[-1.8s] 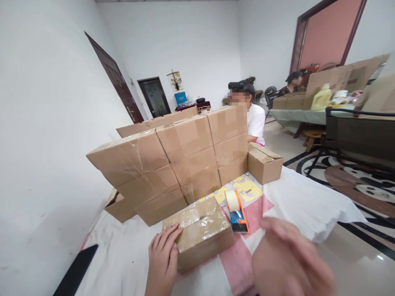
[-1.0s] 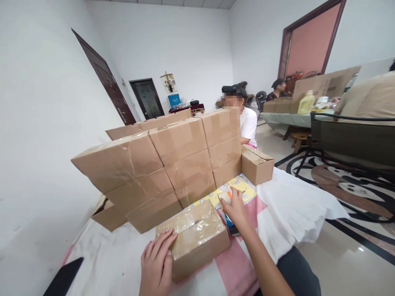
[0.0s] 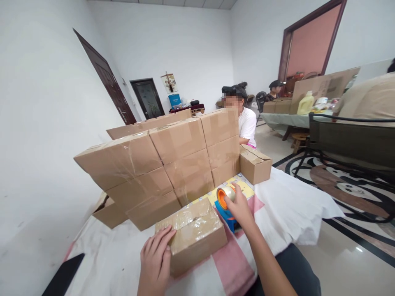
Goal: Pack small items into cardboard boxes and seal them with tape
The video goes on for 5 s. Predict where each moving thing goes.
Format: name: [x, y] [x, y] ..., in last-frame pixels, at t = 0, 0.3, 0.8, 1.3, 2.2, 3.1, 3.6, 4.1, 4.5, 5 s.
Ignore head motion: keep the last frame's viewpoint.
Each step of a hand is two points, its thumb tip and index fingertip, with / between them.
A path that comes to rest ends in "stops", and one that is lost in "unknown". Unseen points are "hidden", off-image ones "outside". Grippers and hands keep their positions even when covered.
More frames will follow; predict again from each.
taped cardboard box: [191, 234] [191, 234] [191, 234] [191, 234] [191, 234] [195, 239] [195, 237] [192, 233] [191, 234] [190, 249]
orange and blue tape dispenser: [226, 206] [229, 210] [230, 209] [230, 215] [228, 219] [242, 231] [242, 232] [243, 233] [241, 233] [244, 244]
left hand: [166, 247]/[175, 233] [166, 247]/[174, 233] [166, 245]/[175, 232] [166, 245]/[175, 232] [168, 243]/[178, 232] [171, 246]/[182, 232] [171, 246]/[179, 230] [168, 242]/[164, 239] [166, 247]/[161, 242] [236, 263]/[240, 260]
right hand: [226, 196]/[230, 183] [229, 196]/[229, 187] [229, 199]/[228, 187] [231, 202]/[232, 193] [225, 211]/[225, 198] [246, 213]/[242, 202] unknown

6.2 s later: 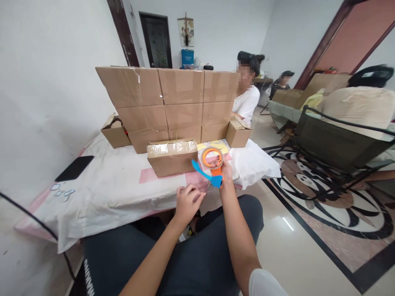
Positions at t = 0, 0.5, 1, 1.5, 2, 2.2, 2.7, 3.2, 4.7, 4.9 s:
orange and blue tape dispenser: [210, 166] [200, 185] [219, 159] [213, 154] stops
strip of clear tape: hidden hidden [136, 196] [131, 189] [141, 199] [148, 199] [154, 188] [168, 183] [160, 138] [167, 144]
left hand: [204, 193]/[203, 197] [173, 194]/[171, 200] [139, 186]/[139, 192] [136, 180]/[130, 198] [147, 185]/[140, 201] [155, 188]/[150, 202] [165, 193]/[162, 195] [173, 193]/[169, 202] [173, 161]/[160, 137] [172, 164]/[171, 146]
right hand: [219, 153]/[217, 161] [219, 165]/[217, 184] [230, 145]/[222, 151] [216, 145]/[216, 150] [149, 178]/[155, 177] [150, 182]/[157, 180] [156, 175]/[162, 164] [175, 170]/[172, 157] [168, 139]/[161, 130] [173, 140]/[165, 134]

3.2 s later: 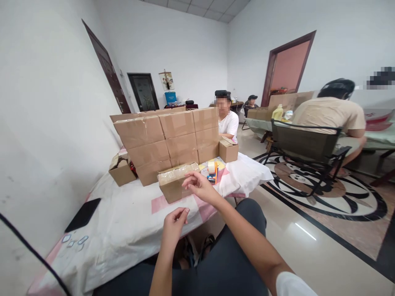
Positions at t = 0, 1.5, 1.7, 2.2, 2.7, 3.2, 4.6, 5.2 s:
strip of clear tape: [186, 198] [169, 165] [174, 169] [176, 172] [185, 171] [185, 171] [185, 171] hidden
small white label sticker: hidden hidden hidden hidden hidden hidden [213, 166] [201, 172]
left hand: [189, 209]/[187, 220] [181, 184]/[167, 165] [180, 186]/[177, 171] [180, 186]/[179, 174] [184, 197]/[180, 183] [181, 196]/[181, 188] [176, 196]/[177, 194] [179, 196]/[177, 190]
right hand: [188, 187]/[184, 177] [174, 165]/[167, 160] [177, 166]/[169, 162] [174, 167]/[172, 161] [184, 163]/[188, 165] [218, 154]/[217, 156] [211, 164]/[214, 162] [204, 179]/[203, 171]

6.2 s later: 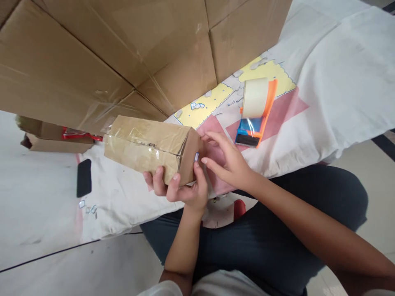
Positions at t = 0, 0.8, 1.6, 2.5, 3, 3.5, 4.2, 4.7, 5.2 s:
taped cardboard box: [154, 149] [153, 146] [152, 140] [144, 149] [146, 147] [146, 151] [147, 150] [147, 149] outside
small white label sticker: [197, 157] [194, 157] [182, 154] [178, 170] [177, 169] [177, 174] [176, 176] [176, 175] [236, 124]
left hand: [193, 164]/[180, 174] [193, 164]/[177, 173] [174, 167]/[122, 168] [171, 180]/[132, 180] [152, 191]/[130, 170] [173, 183]/[128, 177] [173, 181]/[130, 175] [171, 186]/[125, 180] outside
right hand: [204, 161]/[201, 134] [196, 153]/[193, 140] [201, 162]/[201, 159] [306, 62]/[296, 50] [166, 196]/[182, 141] [174, 179]/[173, 159] [171, 178]/[175, 164] [173, 181]/[174, 163] outside

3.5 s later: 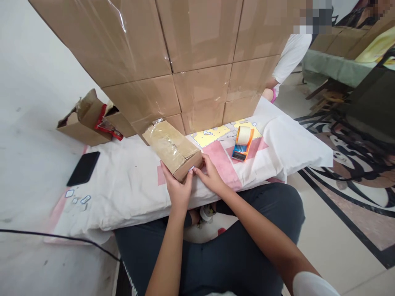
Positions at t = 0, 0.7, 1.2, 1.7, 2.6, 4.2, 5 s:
taped cardboard box: [173, 150] [172, 150] [174, 149] [304, 124] [283, 101] stops
open cardboard box: [85, 122] [85, 122] [85, 122] [85, 122] hidden [144, 150] [162, 155]
red snack packet: [107, 126] [107, 126] [107, 126] [107, 126] [107, 126] [107, 126] [99, 129]
small white label sticker: [192, 169] [191, 170] [192, 169] [234, 145] [292, 111] stops
left hand: [193, 171]/[161, 161] [192, 170]/[163, 160] [192, 173]/[161, 161] [310, 156]/[289, 126] [321, 154]/[317, 148] [121, 167]/[122, 170] [98, 131]/[97, 133]
right hand: [195, 168]/[196, 155] [192, 167]/[196, 159] [194, 168]/[196, 158] [317, 155]/[328, 144] [298, 142]/[307, 140] [147, 122]/[149, 118] [165, 146]/[162, 139]

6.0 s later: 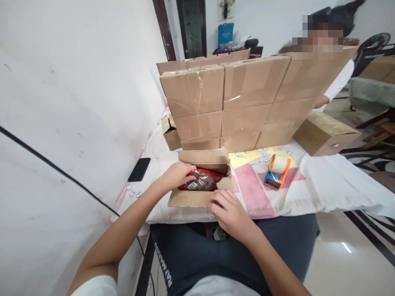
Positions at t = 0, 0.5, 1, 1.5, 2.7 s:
left hand: [197, 177]/[195, 177] [196, 178]/[200, 174] [202, 175]/[205, 176] [189, 180]/[186, 184] [177, 180]/[167, 163]
right hand: [214, 206]/[208, 209] [212, 204]/[209, 207] [220, 201]/[214, 202] [234, 177]/[227, 168] [229, 181]/[230, 164]

